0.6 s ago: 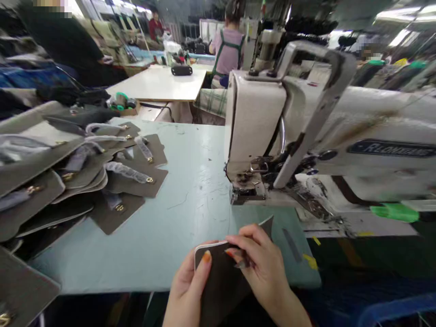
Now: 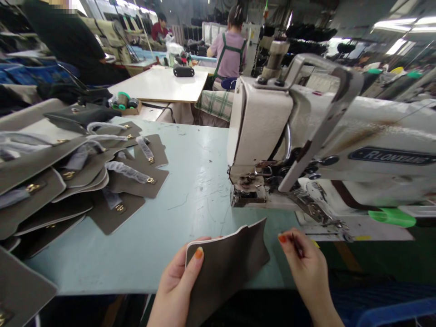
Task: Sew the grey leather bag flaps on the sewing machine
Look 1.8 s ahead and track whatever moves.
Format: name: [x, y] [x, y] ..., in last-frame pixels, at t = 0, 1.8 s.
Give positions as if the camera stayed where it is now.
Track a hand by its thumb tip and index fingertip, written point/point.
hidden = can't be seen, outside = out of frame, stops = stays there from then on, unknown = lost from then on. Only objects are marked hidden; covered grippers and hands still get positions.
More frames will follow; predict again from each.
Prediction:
grey leather bag flap with wrapped handle: [225, 268] [217, 203]
left hand: [204, 247]/[208, 239] [226, 208]/[213, 195]
right hand: [281, 235]/[283, 241] [226, 212]/[220, 222]

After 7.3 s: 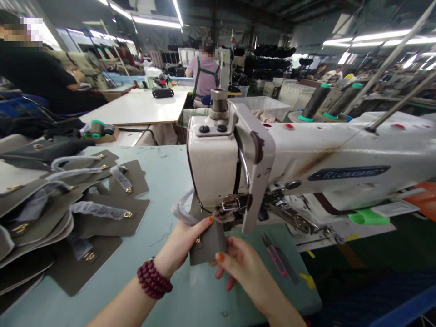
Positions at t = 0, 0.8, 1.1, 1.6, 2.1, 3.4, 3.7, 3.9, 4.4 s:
grey leather bag flap with wrapped handle: [208, 236] [207, 238] [208, 235] [207, 231] [208, 231] [204, 225] [203, 229] [203, 228] [199, 218]
left hand: [213, 216]/[213, 205] [212, 212]/[213, 204] [214, 205]/[212, 195] [217, 229]/[220, 239] [216, 230]/[217, 233] [216, 223]/[216, 230] unknown
right hand: [215, 251]/[215, 248] [220, 229]/[218, 251] [219, 223]/[217, 240] [219, 226]/[218, 241] [223, 239]/[218, 251] [220, 225]/[218, 248] [218, 221]/[215, 247] [217, 221]/[214, 245] [215, 225]/[211, 239]

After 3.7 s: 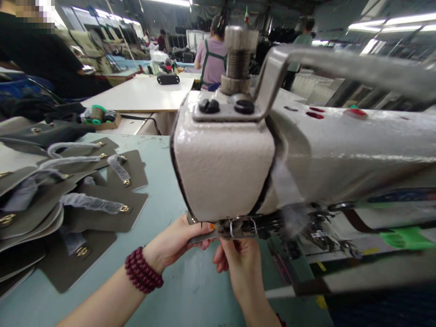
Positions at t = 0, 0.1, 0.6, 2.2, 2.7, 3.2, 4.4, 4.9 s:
grey leather bag flap with wrapped handle: [203, 236] [203, 235] [199, 223] hidden hidden [174, 251] [177, 243] [174, 242]
pink thread snips: [282, 268] [282, 268] [282, 268] [282, 268] [282, 268] [280, 263] [205, 230] [202, 231]
right hand: [221, 229]/[216, 259] [220, 228]/[214, 256] [217, 233]/[211, 248] [217, 258]/[208, 276] [244, 267]/[234, 276] [272, 267]/[279, 254] [204, 236]/[212, 225] [202, 237]/[209, 226]

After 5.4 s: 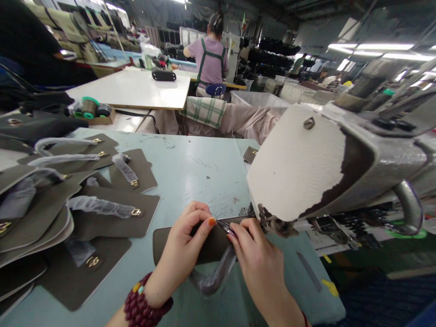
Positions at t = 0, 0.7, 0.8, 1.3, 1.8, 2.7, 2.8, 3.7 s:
grey leather bag flap with wrapped handle: [210, 245] [217, 248] [217, 248] [217, 249] [205, 251] [207, 261] [207, 260] [210, 250]
pink thread snips: [228, 229] [285, 269] [291, 266] [296, 262] stops
left hand: [213, 219]/[215, 229] [200, 222]/[200, 209] [185, 230]/[187, 218] [225, 258]/[226, 231] [252, 256]/[243, 222] [240, 255]/[242, 227] [239, 255]/[240, 226] [244, 242]/[236, 237]
right hand: [232, 233]/[230, 227] [283, 271]/[279, 260] [290, 267]/[286, 259] [268, 253]/[253, 246] [258, 249]/[248, 258] [261, 250]/[255, 269] [262, 249]/[255, 268] [263, 253]/[252, 264]

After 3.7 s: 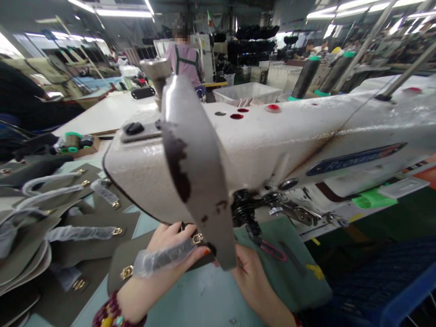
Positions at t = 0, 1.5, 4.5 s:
grey leather bag flap with wrapped handle: [163, 257] [170, 233] [189, 294]
left hand: [205, 243]/[199, 239] [186, 238]/[186, 232] unknown
right hand: [224, 250]/[215, 262] [214, 225]/[207, 244] [205, 237]/[210, 258]

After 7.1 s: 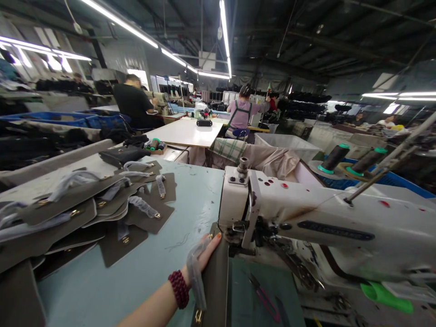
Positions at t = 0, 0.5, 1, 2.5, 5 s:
grey leather bag flap with wrapped handle: [213, 277] [174, 295] outside [188, 310] [171, 275]
pink thread snips: [266, 300] [266, 300] [266, 300] outside outside
left hand: [220, 235]/[226, 236] [180, 252]/[185, 252] [175, 303]/[178, 287] outside [127, 275]/[132, 268]

